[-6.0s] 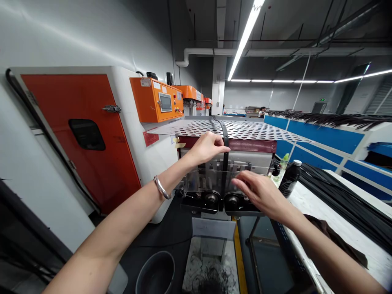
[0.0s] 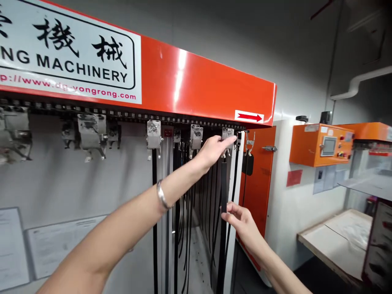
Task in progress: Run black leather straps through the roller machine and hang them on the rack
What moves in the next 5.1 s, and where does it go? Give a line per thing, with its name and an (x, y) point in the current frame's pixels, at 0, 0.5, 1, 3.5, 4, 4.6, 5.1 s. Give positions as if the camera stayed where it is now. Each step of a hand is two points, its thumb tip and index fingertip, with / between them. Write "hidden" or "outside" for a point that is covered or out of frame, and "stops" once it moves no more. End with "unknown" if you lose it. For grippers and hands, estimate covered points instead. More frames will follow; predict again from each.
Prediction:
black leather strap: (224, 214) (225, 204) (225, 202) hidden hidden hidden hidden
right hand: (223, 213)/(229, 218) (224, 196)/(229, 201) (224, 192)/(229, 196) unknown

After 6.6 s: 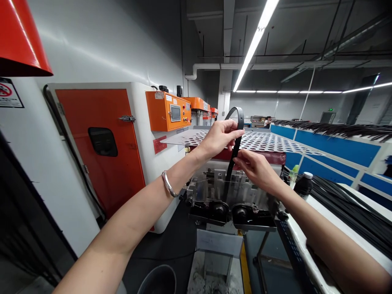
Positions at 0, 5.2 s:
black leather strap: (236, 147) (228, 267)
right hand: (235, 161)/(239, 166) (227, 258)/(230, 264)

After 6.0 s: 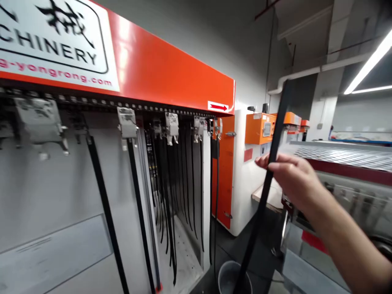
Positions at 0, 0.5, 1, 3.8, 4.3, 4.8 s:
black leather strap: (265, 192) (205, 192) (202, 184) hidden hidden hidden
right hand: (266, 166)/(263, 164) (203, 189)/(208, 192) (198, 175)/(201, 178) unknown

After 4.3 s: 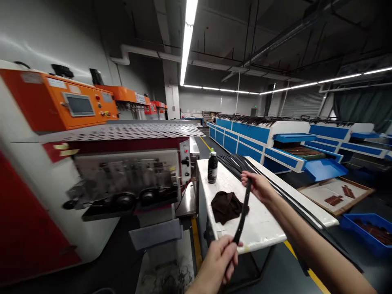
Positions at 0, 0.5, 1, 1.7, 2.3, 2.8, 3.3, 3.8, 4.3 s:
black leather strap: (244, 211) (179, 198) (81, 179) (87, 127) (96, 145) (106, 149) (120, 168) (154, 171) (155, 181)

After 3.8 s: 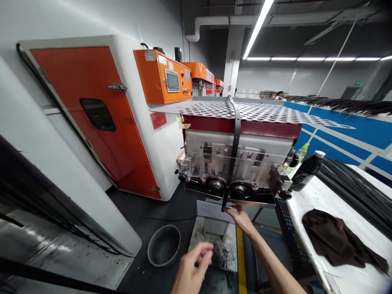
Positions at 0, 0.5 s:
black leather strap: (235, 151) (235, 163)
left hand: (211, 251)/(214, 250) (211, 260)/(211, 257)
right hand: (226, 207)/(226, 203) (224, 236)/(228, 240)

